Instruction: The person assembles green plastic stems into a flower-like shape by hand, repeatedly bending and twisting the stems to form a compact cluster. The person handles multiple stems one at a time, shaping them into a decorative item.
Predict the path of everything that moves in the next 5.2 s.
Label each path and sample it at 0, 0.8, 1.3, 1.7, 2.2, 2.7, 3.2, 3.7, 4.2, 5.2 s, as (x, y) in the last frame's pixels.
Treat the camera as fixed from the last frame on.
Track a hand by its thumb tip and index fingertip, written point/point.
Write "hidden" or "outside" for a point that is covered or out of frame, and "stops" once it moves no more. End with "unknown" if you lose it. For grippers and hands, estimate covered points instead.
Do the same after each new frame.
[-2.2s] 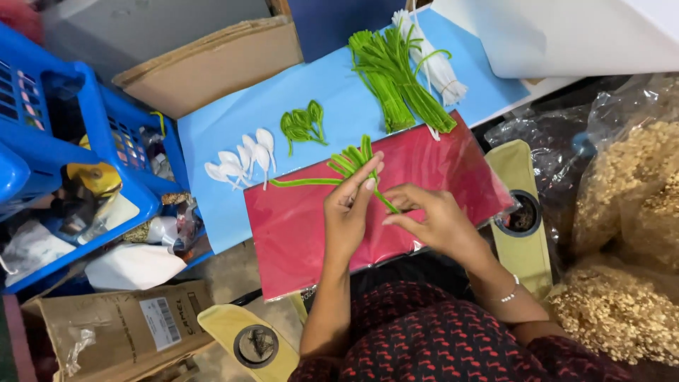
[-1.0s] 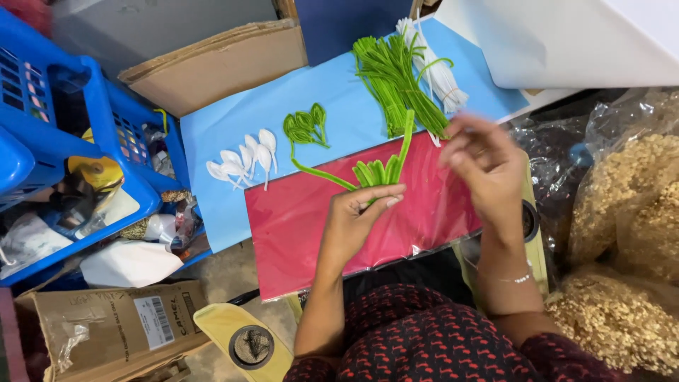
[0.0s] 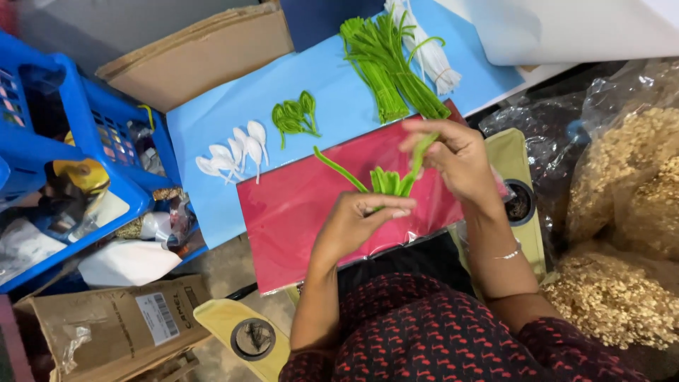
folded green pipe cleaner leaf: (390, 186) (390, 189) (393, 192) (399, 205) (394, 197) (384, 191) (384, 193) (380, 200) (381, 192) (370, 180)
left hand: (405, 212)/(413, 198) (398, 218)/(409, 203) (395, 222)/(410, 214) (390, 243)/(407, 246) (382, 211)/(396, 211) (373, 188)/(379, 173) (373, 211)/(384, 199) (381, 223)/(393, 210) (381, 223)/(395, 207) (377, 199)/(391, 188)
right hand: (423, 149)/(408, 130) (394, 188)/(381, 167) (389, 196)/(379, 180) (393, 216)/(370, 194) (392, 184)/(386, 175) (380, 175)/(379, 168) (380, 177)/(378, 171) (372, 186)/(371, 181) (377, 172)/(378, 167) (387, 172)/(387, 162)

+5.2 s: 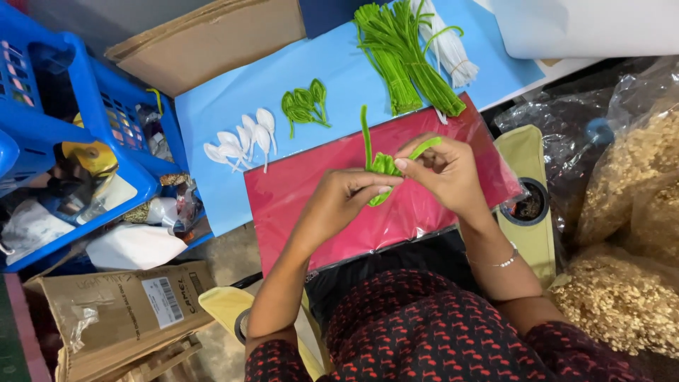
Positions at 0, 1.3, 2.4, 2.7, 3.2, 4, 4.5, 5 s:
folded green pipe cleaner leaf: (383, 170) (400, 184) (411, 153) (410, 155) (404, 151) (396, 149) (398, 141) (397, 152)
left hand: (389, 190)/(404, 179) (403, 213)/(417, 202) (381, 173)/(375, 161) (378, 175)/(374, 166) (387, 178)/(390, 164) (388, 171)/(407, 163) (391, 165)/(418, 155) (402, 178)/(416, 163)
right hand: (400, 162)/(401, 152) (402, 187)/(386, 169) (435, 139)/(432, 134) (433, 143)/(433, 136) (422, 139)/(423, 132) (403, 146)/(401, 134) (411, 146)/(415, 132) (416, 145)/(421, 133)

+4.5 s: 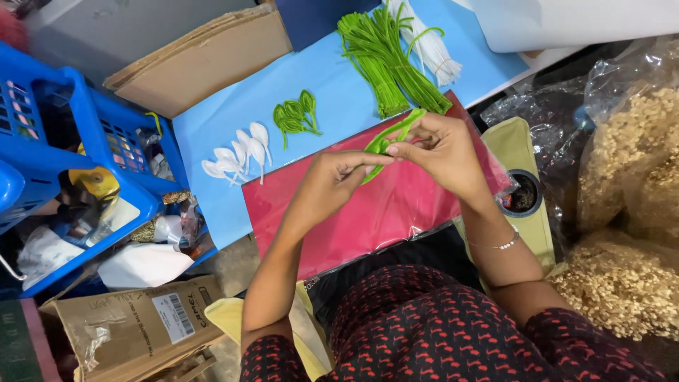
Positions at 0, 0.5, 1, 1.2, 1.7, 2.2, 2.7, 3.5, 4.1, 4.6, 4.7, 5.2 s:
folded green pipe cleaner leaf: (380, 147) (378, 158) (381, 148) (381, 140) (385, 146) (388, 149) (384, 168) (370, 143) (370, 133) (382, 129) (380, 134) (379, 144)
left hand: (374, 171)/(397, 160) (385, 183)/(397, 167) (381, 170)/(401, 156) (379, 165)/(397, 149) (385, 168)/(406, 160) (380, 174)/(407, 167) (372, 186)/(402, 182) (375, 147)/(367, 129) (378, 136)/(376, 127) (390, 136)/(387, 129) (387, 138)/(387, 130) (381, 144)/(384, 138)
right hand: (394, 151)/(397, 137) (396, 150)/(401, 138) (393, 143)/(398, 124) (401, 137)/(406, 122) (393, 145)/(400, 133) (390, 153)/(385, 137) (385, 163)/(381, 152) (380, 136)/(386, 127) (386, 122)/(390, 115) (392, 122)/(394, 115) (392, 124)/(395, 118) (392, 135)/(395, 131)

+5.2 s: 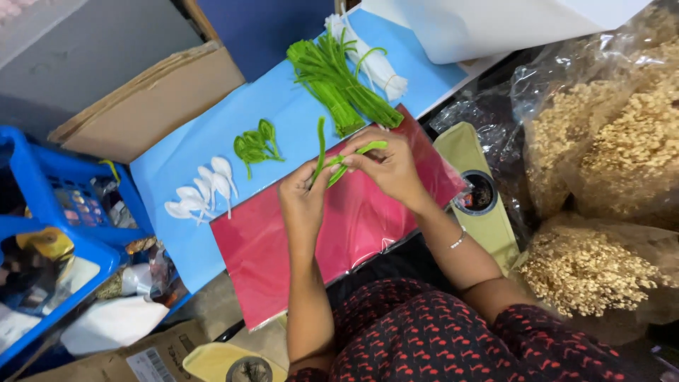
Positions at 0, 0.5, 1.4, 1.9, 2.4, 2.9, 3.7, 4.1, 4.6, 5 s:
folded green pipe cleaner leaf: (332, 166) (336, 165) (314, 154) (298, 153) (297, 168) (291, 172) (294, 170) (295, 168) (293, 165) (307, 186)
left hand: (335, 165)/(336, 159) (325, 174)/(331, 168) (299, 160)/(290, 177) (298, 169)/(303, 159) (308, 170)/(298, 158) (294, 172)/(292, 172) (295, 166)/(289, 160) (301, 170)/(295, 164) (298, 171)/(289, 164) (305, 191)/(302, 186)
right hand: (342, 156)/(344, 152) (339, 164)/(338, 150) (305, 144)/(313, 150) (303, 138)/(303, 134) (306, 154)/(311, 146) (305, 164)/(305, 152) (305, 166)/(306, 157) (305, 158)/(307, 152) (305, 163)/(308, 151) (322, 166)/(317, 162)

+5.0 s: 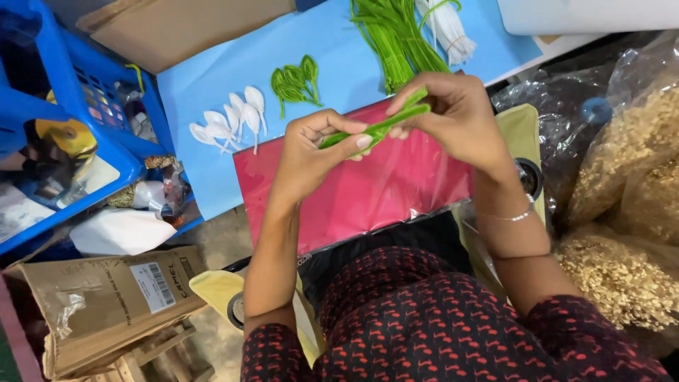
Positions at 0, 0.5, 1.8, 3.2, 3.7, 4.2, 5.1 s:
folded green pipe cleaner leaf: (369, 133) (374, 150) (366, 132) (390, 135) (377, 126) (384, 145) (383, 207)
left hand: (367, 138)/(363, 132) (380, 154)/(379, 152) (358, 143)/(357, 144) (371, 136)/(382, 135) (372, 125)/(374, 117) (377, 142)/(381, 134) (378, 206)/(384, 201)
right hand: (391, 114)/(388, 108) (379, 121)/(381, 128) (369, 144)/(366, 140) (388, 137)/(387, 130) (383, 119)/(385, 121) (393, 134)/(392, 141) (383, 185)/(385, 186)

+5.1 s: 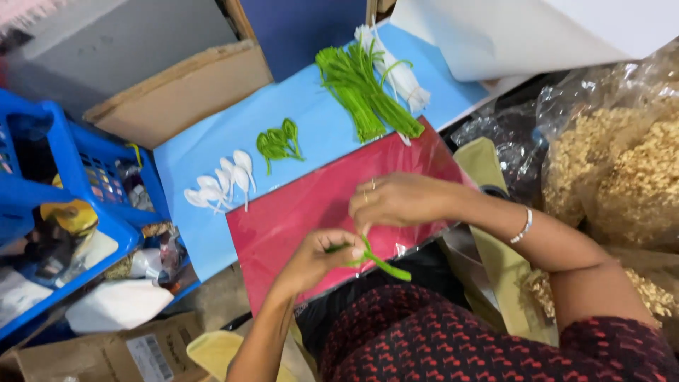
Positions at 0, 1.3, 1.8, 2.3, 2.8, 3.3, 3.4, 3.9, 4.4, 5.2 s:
folded green pipe cleaner leaf: (365, 253) (339, 147) (353, 182) (351, 188) (361, 190) (366, 188) (363, 184) (372, 219) (323, 170) (337, 146)
left hand: (361, 253)/(366, 247) (333, 150)/(332, 144) (346, 180)/(346, 173) (347, 193)/(348, 187) (356, 189)/(356, 182) (361, 187)/(362, 177) (359, 188)/(361, 177) (367, 214)/(371, 207) (329, 169)/(333, 164) (332, 151)/(329, 137)
right hand: (361, 233)/(364, 234) (340, 152)/(344, 151) (356, 175)/(356, 175) (355, 193)/(354, 186) (372, 183)/(364, 184) (369, 176)/(369, 176) (367, 180)/(369, 177) (371, 206)/(369, 202) (336, 149)/(339, 146) (347, 145)/(345, 145)

